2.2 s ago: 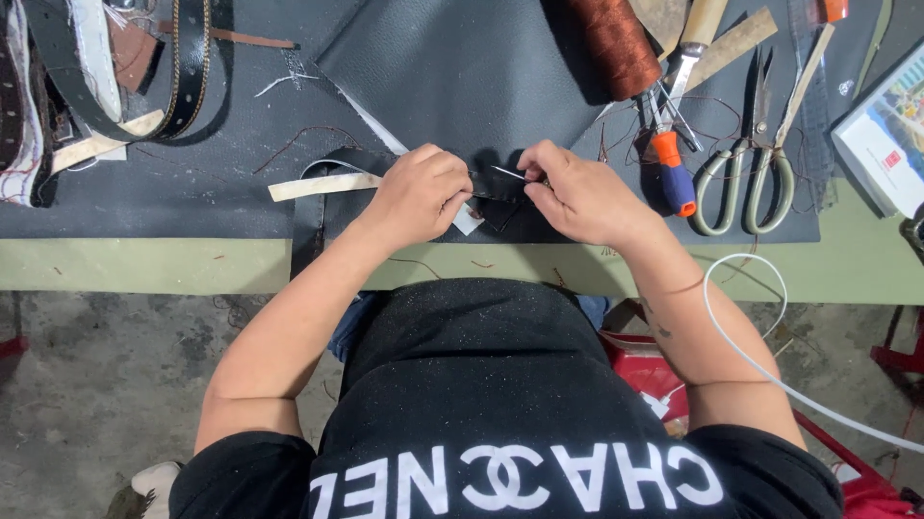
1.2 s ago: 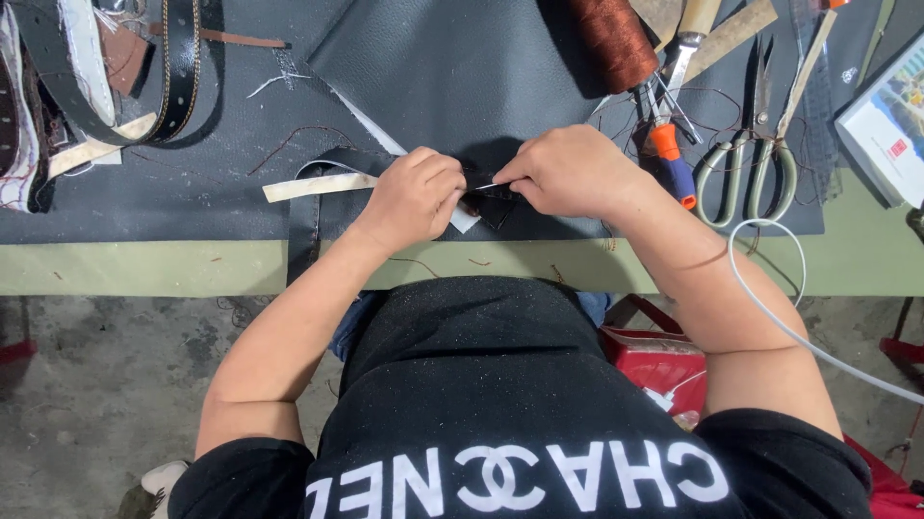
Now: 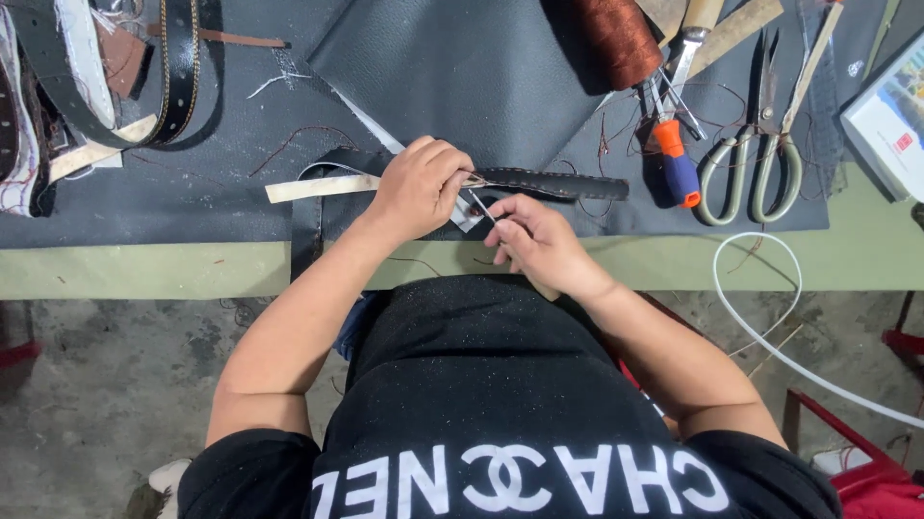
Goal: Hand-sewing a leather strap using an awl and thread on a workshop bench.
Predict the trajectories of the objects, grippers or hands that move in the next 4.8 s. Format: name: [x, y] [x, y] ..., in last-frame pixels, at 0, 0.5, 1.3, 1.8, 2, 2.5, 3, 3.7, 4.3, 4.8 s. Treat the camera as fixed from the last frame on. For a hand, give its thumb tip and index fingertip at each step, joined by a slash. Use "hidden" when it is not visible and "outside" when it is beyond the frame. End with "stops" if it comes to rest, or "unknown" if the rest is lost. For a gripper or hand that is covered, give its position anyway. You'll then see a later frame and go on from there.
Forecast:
right hand: [500, 224]/[489, 214] [503, 219]/[484, 204] [501, 222]/[481, 203] [500, 218]/[481, 201] [499, 219]/[481, 200] stops

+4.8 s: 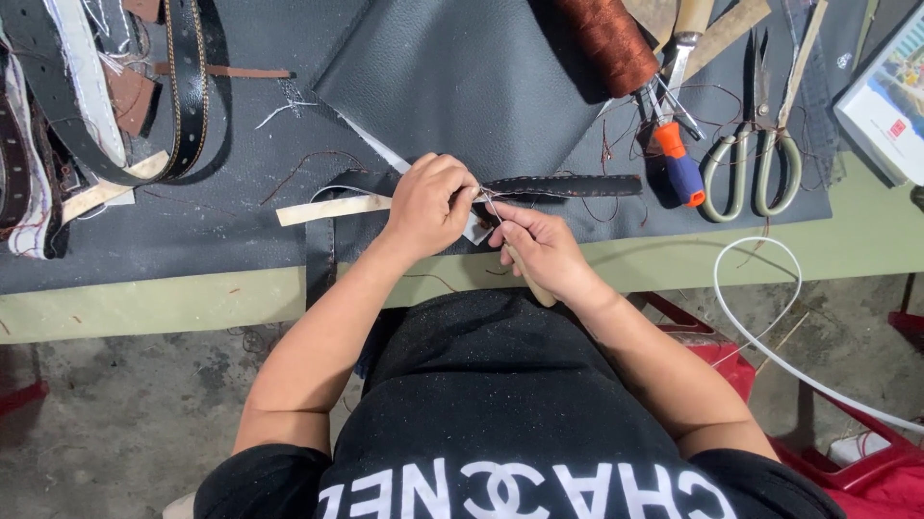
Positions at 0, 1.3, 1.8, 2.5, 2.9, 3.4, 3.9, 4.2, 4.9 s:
wooden-handled awl: [520, 258] [516, 260] [514, 257] [513, 246] [512, 240] [506, 239] [504, 253] [504, 251] [512, 256]
right hand: [507, 226]/[490, 204] [498, 220]/[479, 215] [497, 220]/[477, 206] [488, 212]/[483, 211] [508, 246]/[500, 226] [504, 246]/[502, 228] [508, 236]/[496, 233] [504, 240]/[497, 235] [505, 251]/[505, 243]

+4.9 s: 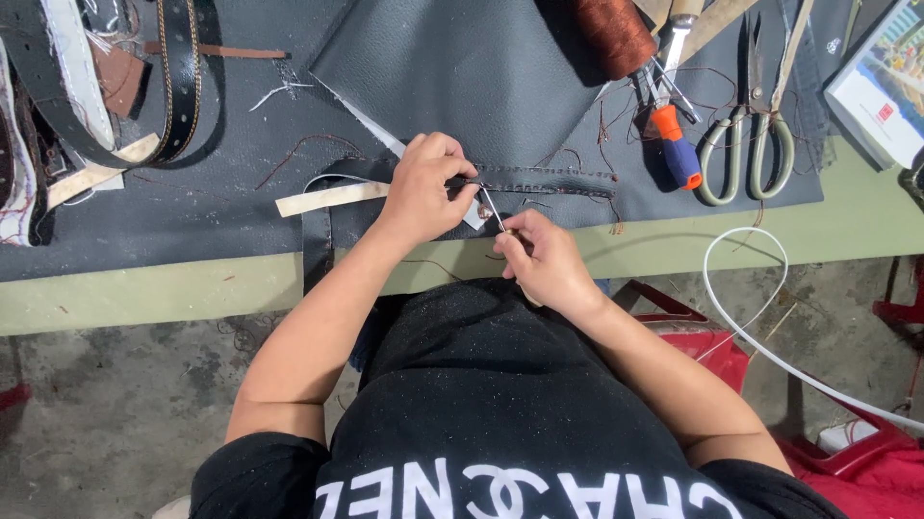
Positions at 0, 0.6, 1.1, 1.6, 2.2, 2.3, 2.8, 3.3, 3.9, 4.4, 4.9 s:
wooden-handled awl: [511, 241] [507, 231] [508, 234] [508, 232] [513, 234] [519, 242] [515, 231] [518, 233] [518, 203] [538, 190] [629, 169]
right hand: [504, 236]/[504, 229] [509, 226]/[499, 220] [515, 226]/[499, 220] [505, 229]/[497, 220] [510, 233]/[503, 223] [511, 232]/[503, 225] [507, 235]/[500, 210] [517, 239]/[507, 214] [491, 210]/[494, 190] [514, 191]/[518, 165] [601, 163]/[609, 138]

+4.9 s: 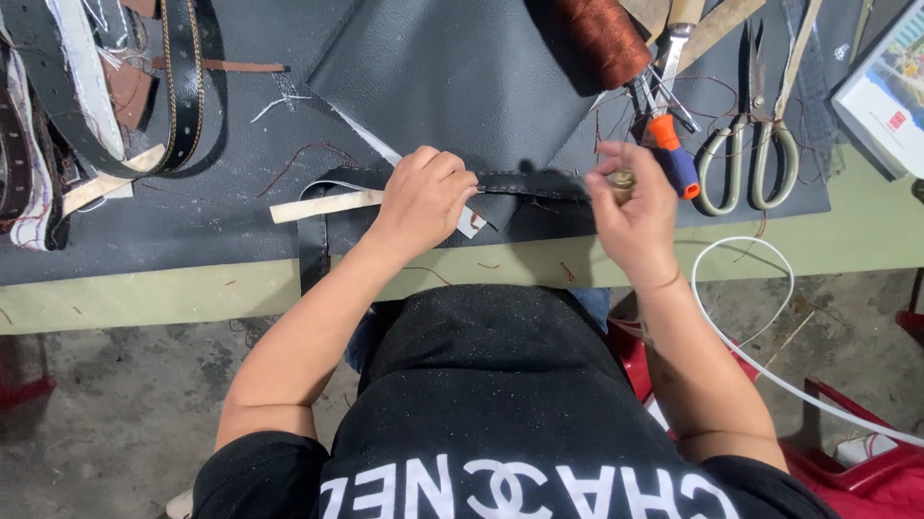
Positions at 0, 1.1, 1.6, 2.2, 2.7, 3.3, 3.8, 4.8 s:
black leather strap: [476, 183] [470, 164] [471, 164] [464, 153] stops
wooden-handled awl: [621, 182] [638, 163] [605, 155] [620, 164] stops
left hand: [474, 186]/[470, 186] [468, 167]/[471, 163] [465, 166]/[469, 162] [459, 151]/[461, 150] [460, 157]/[453, 155] [460, 154]/[451, 159] [460, 164]/[457, 172] [456, 151]/[459, 157]
right hand: [593, 176]/[601, 151] [612, 160]/[635, 133] [568, 171]/[580, 159] [519, 183]/[524, 167] [488, 165]/[493, 151] [489, 165]/[497, 168] stops

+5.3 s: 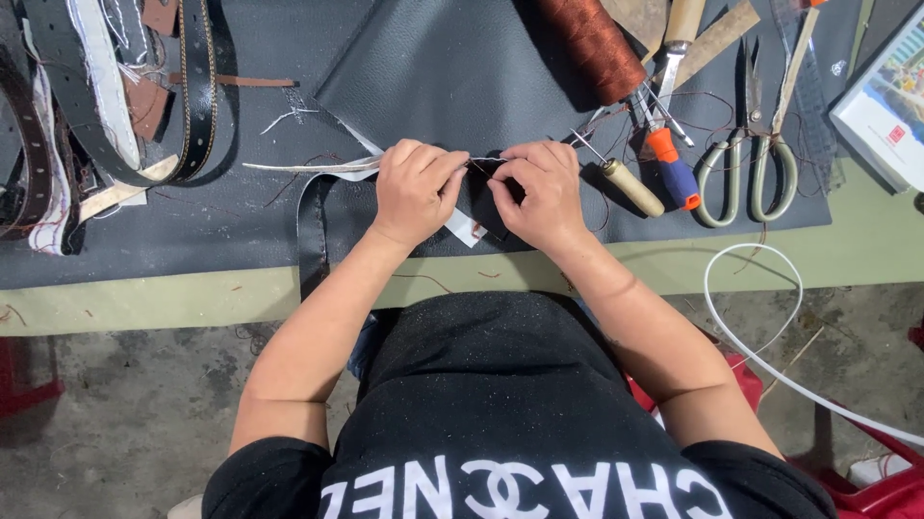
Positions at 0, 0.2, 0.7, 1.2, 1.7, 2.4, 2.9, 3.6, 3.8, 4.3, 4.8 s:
black leather strap: [474, 163] [475, 162] [474, 165] [472, 165] [472, 167] [469, 165] [431, 152] [416, 153] [374, 141] [331, 121] [433, 153]
wooden-handled awl: [618, 176] [618, 176] [618, 176] [618, 176] [618, 176] [607, 182] [717, 142] [690, 155] stops
brown thread: [516, 182] [516, 182] [516, 182] [516, 182] [516, 182] [516, 182] [516, 182] [465, 156] [490, 133] [440, 128] [558, 182]
left hand: [461, 163]/[465, 157] [458, 160]/[466, 160] [464, 165]/[458, 171] [462, 160]/[458, 161] [464, 161]/[462, 167] [457, 161]/[459, 161] [420, 150]/[424, 162] [413, 152]/[417, 162] [356, 142]/[364, 149] [314, 116]/[318, 115] [422, 150]/[430, 159]
right hand: [495, 177]/[500, 181] [496, 177]/[499, 180] [495, 177]/[500, 181] [494, 178]/[500, 180] [493, 180]/[498, 179] [597, 195]/[608, 169] [712, 137]/[726, 119] [556, 130]/[528, 115] [764, 50]/[724, 42] outside [755, 167]/[767, 158]

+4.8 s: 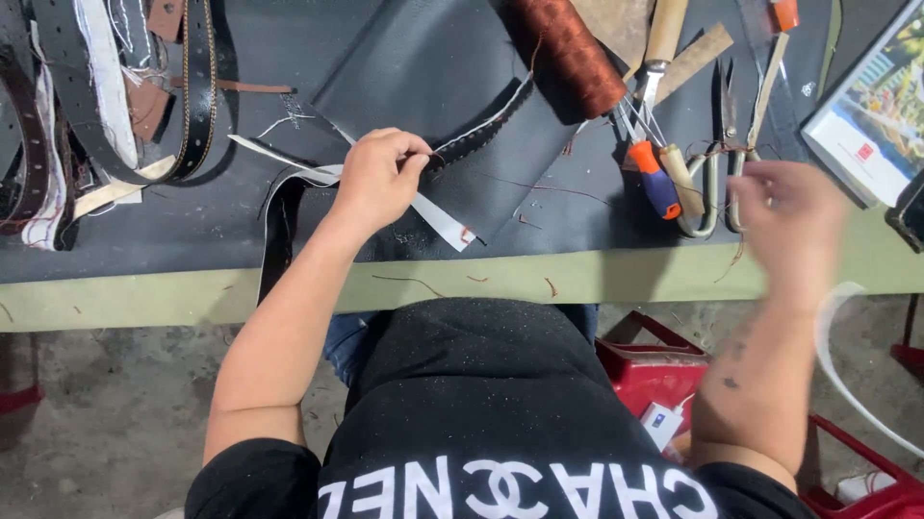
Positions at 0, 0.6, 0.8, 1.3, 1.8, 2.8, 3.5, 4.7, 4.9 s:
black leather strap: [430, 159] [437, 153] [468, 165] [487, 177] [474, 178] [478, 177] [472, 178] [421, 126] [418, 122]
brown thread: [549, 189] [458, 101] [496, 130] [557, 172] [603, 204] stops
left hand: [420, 155]/[427, 164] [429, 118]/[434, 114] [467, 142]/[469, 144] [472, 172]/[478, 179] [472, 176]/[468, 169] [471, 167]/[466, 174] [469, 169]/[462, 177] [419, 123]/[424, 126] [413, 116]/[416, 131]
right hand: [735, 178]/[746, 170] [466, 216]/[471, 193] [480, 190]/[498, 149] [495, 191]/[495, 176] [497, 184]/[497, 179] [495, 183]/[498, 180] [480, 181]/[483, 181] [634, 128]/[654, 101] [695, 146]/[716, 120]

